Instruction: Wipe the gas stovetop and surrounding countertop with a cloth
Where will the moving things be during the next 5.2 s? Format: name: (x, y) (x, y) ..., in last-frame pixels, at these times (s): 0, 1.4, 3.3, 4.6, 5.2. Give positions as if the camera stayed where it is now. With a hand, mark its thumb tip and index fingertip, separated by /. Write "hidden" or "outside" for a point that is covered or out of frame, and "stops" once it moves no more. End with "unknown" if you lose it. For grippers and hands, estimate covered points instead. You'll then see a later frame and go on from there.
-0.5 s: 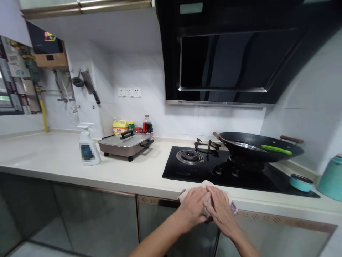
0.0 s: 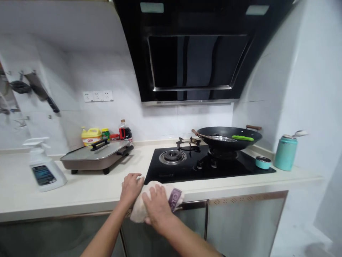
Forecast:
pale pink cloth with purple stripe: (156, 201) (211, 192) (220, 163) (210, 162) (212, 164)
left hand: (141, 176)/(141, 175) (149, 176)/(146, 178) (149, 181)/(146, 181) stops
right hand: (146, 220)/(145, 192) (205, 199)/(200, 183) (211, 153)/(211, 156) (204, 168)/(203, 170) (207, 174)/(210, 177)

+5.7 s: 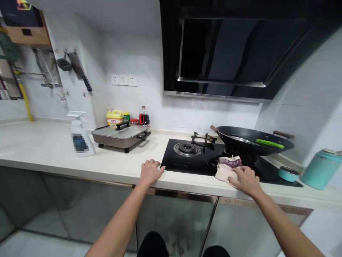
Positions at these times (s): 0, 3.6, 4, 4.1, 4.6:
pale pink cloth with purple stripe: (228, 168) (187, 160) (172, 153) (173, 154) (174, 152)
right hand: (230, 178)/(233, 170) (173, 152)/(178, 153) (166, 147)/(169, 146) (168, 147)/(170, 147) (172, 150)/(174, 152)

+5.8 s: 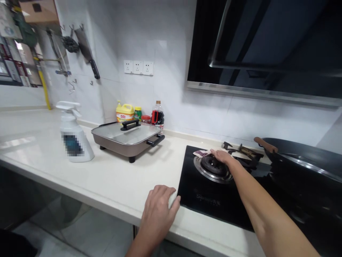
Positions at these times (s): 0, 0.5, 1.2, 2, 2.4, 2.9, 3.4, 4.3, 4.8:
pale pink cloth with purple stripe: (203, 153) (232, 170) (226, 184) (216, 197) (265, 230) (318, 232) (307, 209) (275, 189) (273, 189)
left hand: (175, 196)/(176, 194) (176, 195)/(175, 193) (176, 195)/(175, 193) (172, 183)/(171, 181) (177, 189)/(173, 187) stops
right hand: (208, 154)/(213, 155) (219, 162)/(226, 165) (209, 182)/(210, 174) (208, 204)/(208, 188) (268, 247)/(265, 231) (335, 233)/(328, 222) (275, 184)/(280, 189) (273, 196)/(261, 189) (276, 207)/(264, 192)

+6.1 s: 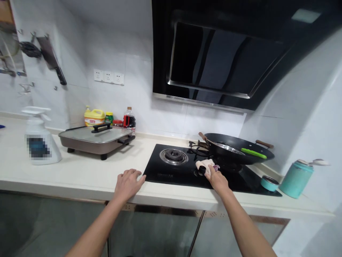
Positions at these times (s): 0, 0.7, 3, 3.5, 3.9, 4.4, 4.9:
pale pink cloth with purple stripe: (206, 167) (212, 172) (238, 195) (152, 195) (189, 202) (252, 208) (162, 198)
left hand: (143, 176)/(141, 176) (144, 176)/(141, 176) (141, 175)/(140, 176) (141, 174)/(140, 175) (142, 174)/(140, 176) (144, 175)/(142, 177) (147, 179)/(147, 171)
right hand: (206, 173)/(209, 167) (210, 181)/(210, 181) (231, 184)/(231, 179) (147, 210)/(148, 188) (193, 211)/(188, 190) (256, 218)/(248, 196) (164, 210)/(161, 189)

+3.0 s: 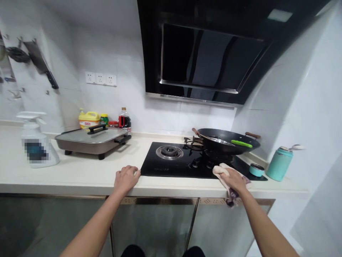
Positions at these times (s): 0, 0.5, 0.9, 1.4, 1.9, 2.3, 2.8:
pale pink cloth with purple stripe: (229, 181) (150, 187) (185, 191) (242, 193) (160, 189) (161, 194) (173, 189)
left hand: (139, 170)/(138, 171) (139, 169)/(138, 171) (139, 169)/(138, 171) (141, 170)/(139, 172) (144, 173)/(144, 166) (173, 209)/(172, 178) (188, 205)/(189, 183)
right hand: (222, 172)/(222, 168) (146, 200)/(146, 181) (188, 199)/(183, 181) (245, 200)/(238, 182) (161, 200)/(158, 182) (163, 209)/(156, 186) (203, 175)/(203, 173)

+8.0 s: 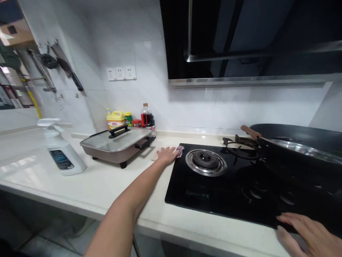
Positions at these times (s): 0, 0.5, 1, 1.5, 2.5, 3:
pale pink cloth with purple stripe: (170, 153) (159, 196) (172, 176) (192, 193) (213, 216) (194, 207)
left hand: (178, 150)/(175, 148) (163, 206)/(167, 189) (178, 163)/(179, 156) (212, 195)/(210, 182) (236, 241)/(241, 218) (139, 189)/(141, 180)

